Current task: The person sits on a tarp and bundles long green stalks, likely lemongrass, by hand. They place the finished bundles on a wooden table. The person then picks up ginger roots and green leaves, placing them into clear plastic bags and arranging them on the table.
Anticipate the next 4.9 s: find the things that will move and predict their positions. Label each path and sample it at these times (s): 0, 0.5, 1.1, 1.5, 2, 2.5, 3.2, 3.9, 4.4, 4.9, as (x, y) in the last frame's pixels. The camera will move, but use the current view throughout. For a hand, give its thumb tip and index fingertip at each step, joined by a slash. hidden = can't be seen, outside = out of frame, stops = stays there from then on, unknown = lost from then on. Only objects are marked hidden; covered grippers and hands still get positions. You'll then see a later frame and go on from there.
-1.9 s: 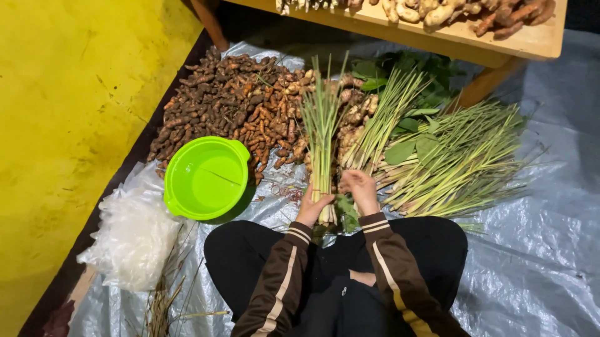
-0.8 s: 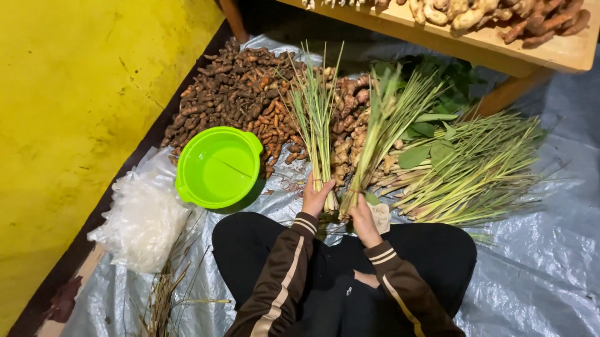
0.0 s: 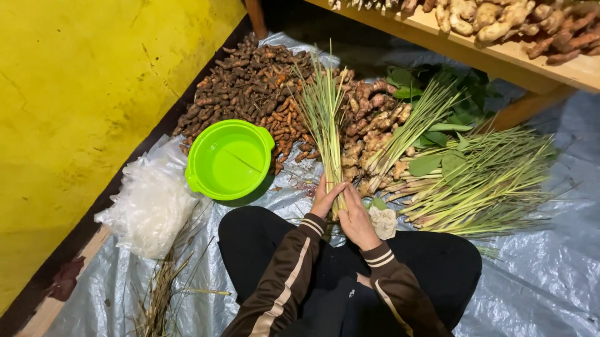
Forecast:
lemongrass bundle: (327, 140) (326, 142) (302, 134) (308, 96) outside outside outside outside stops
lemongrass bundle: (334, 140) (333, 141) (311, 131) (319, 96) outside outside outside outside stops
left hand: (347, 183)/(332, 166) (338, 177)/(334, 165) (334, 179)/(323, 166) (347, 157)/(332, 137) (345, 117)/(340, 96) (345, 129)/(346, 116) (352, 96)/(347, 82) (357, 146)/(354, 137) (352, 187)/(350, 178) (345, 198)/(343, 188)
right hand: (341, 210)/(343, 182) (334, 213)/(338, 184) (334, 204)/(354, 179) (334, 189)/(352, 159) (357, 120)/(383, 92) outside outside (418, 71)/(423, 64) (370, 159)/(397, 158) (369, 159)/(404, 154)

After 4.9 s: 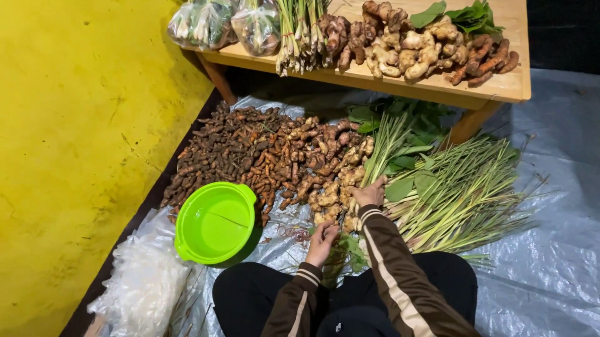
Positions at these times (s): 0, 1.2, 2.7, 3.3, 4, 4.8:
thick lemongrass bundle: (381, 157) (369, 171) (365, 163) (375, 153) (374, 157) (380, 147)
left hand: (336, 230)/(333, 220) (335, 224)/(329, 218) (329, 211)/(343, 210) (353, 240)/(342, 237) (342, 233)/(342, 235) (347, 233)/(343, 243)
right hand: (353, 187)/(384, 177) (349, 205)/(346, 197) (350, 214)/(349, 197) (357, 200)/(359, 184) (359, 198)/(357, 192) (361, 185)/(366, 190)

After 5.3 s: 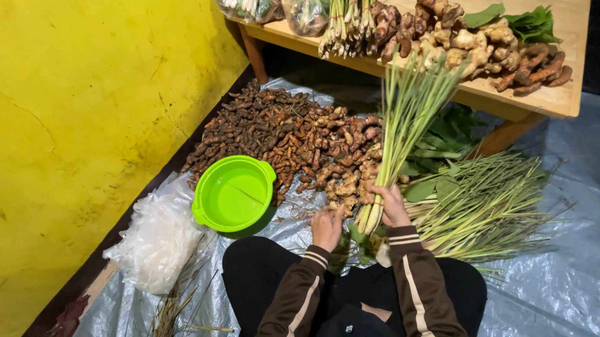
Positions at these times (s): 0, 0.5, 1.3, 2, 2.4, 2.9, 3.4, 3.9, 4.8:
thick lemongrass bundle: (397, 142) (370, 136) (302, 128) (302, 135) (326, 70) outside outside outside (354, 15)
left hand: (343, 207)/(341, 219) (364, 224)/(359, 211) (328, 192)/(337, 187) (315, 188)/(315, 166) (334, 163)/(327, 138) (354, 87)/(354, 51) (344, 35)/(339, 17) (336, 52)/(325, 35) (344, 62)/(322, 25)
right hand: (372, 186)/(376, 182) (351, 189)/(355, 179) (333, 204)/(337, 184) (325, 206)/(331, 180) (337, 160)/(344, 135) (357, 59)/(368, 36) (349, 16)/outside (345, 44)/(347, 26) (373, 119)/(377, 101)

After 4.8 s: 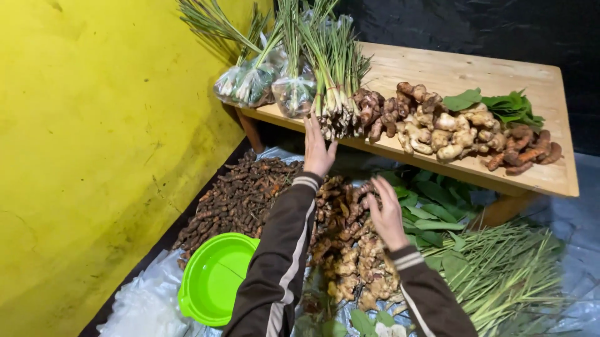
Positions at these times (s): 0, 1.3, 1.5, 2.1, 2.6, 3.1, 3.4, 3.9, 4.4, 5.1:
clear plastic bag: hidden hidden hidden hidden hidden (161, 307) (179, 293) (335, 289) (357, 294) (363, 321)
left hand: (335, 142)/(312, 112) (327, 297)/(322, 286) (324, 297)/(320, 286) (304, 287)/(321, 294) (266, 275)/(266, 267) (175, 306)/(177, 308) (196, 298)/(193, 293) (362, 323)/(352, 312) (337, 301)/(336, 292) (338, 307)/(343, 321)
right hand: (369, 195)/(371, 178) (382, 300)/(383, 292) (379, 297)/(380, 292) (370, 305)/(368, 299) (359, 294)/(355, 289) (336, 292)/(332, 287) (331, 291)/(325, 287) (370, 296)/(364, 288) (380, 317)/(380, 294) (391, 302)/(389, 295)

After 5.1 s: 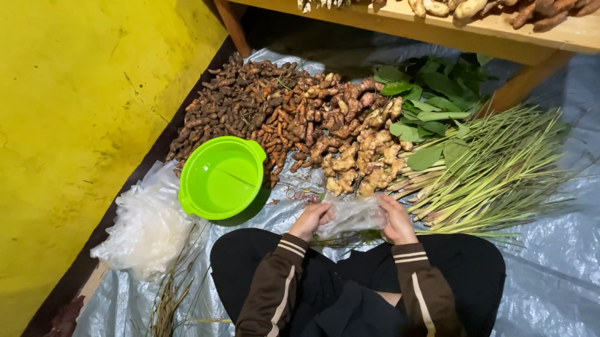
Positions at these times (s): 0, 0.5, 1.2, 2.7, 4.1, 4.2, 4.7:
clear plastic bag: (352, 215) (347, 207) (344, 208) (353, 176) (355, 146) (355, 149) (355, 153)
reddish ginger root: hidden hidden hidden outside (351, 129) (353, 138) (349, 155)
left hand: (327, 204)/(332, 215) (323, 190)/(300, 179) (312, 198)/(321, 200) (334, 187)/(329, 170) (338, 161)/(333, 134) (337, 163)/(329, 137) (342, 172)/(335, 140)
right hand: (380, 198)/(378, 193) (376, 209)/(375, 183) (373, 205)/(371, 203) (413, 43)/(415, 33) (371, 130)/(357, 116) (373, 139)/(360, 127) (362, 162)/(351, 154)

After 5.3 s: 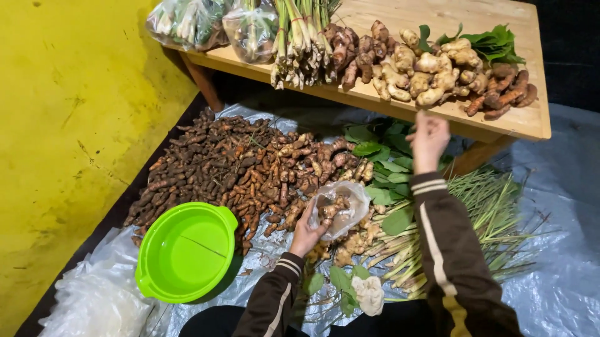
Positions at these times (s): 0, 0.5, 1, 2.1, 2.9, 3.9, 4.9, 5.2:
clear plastic bag: (338, 209) (341, 208) (339, 208) (339, 223) (345, 269) (338, 246) (359, 277) (359, 277)
large pale ginger root: (438, 87) (436, 84) (380, 131) (338, 226) (344, 273) (337, 249) hidden hidden
left hand: (330, 229)/(318, 200) (330, 231)/(318, 201) (329, 228)/(316, 198) (318, 233)/(313, 203) (317, 263)/(321, 241) (309, 231)/(307, 222) (388, 158)/(385, 151) (427, 122)/(428, 113)
right hand: (422, 112)/(426, 118) (430, 89)/(425, 101) (387, 156)/(381, 161) (358, 226)/(359, 211) (363, 258)/(360, 236) (358, 224)/(357, 227) (484, 60)/(479, 53) (501, 51)/(496, 50)

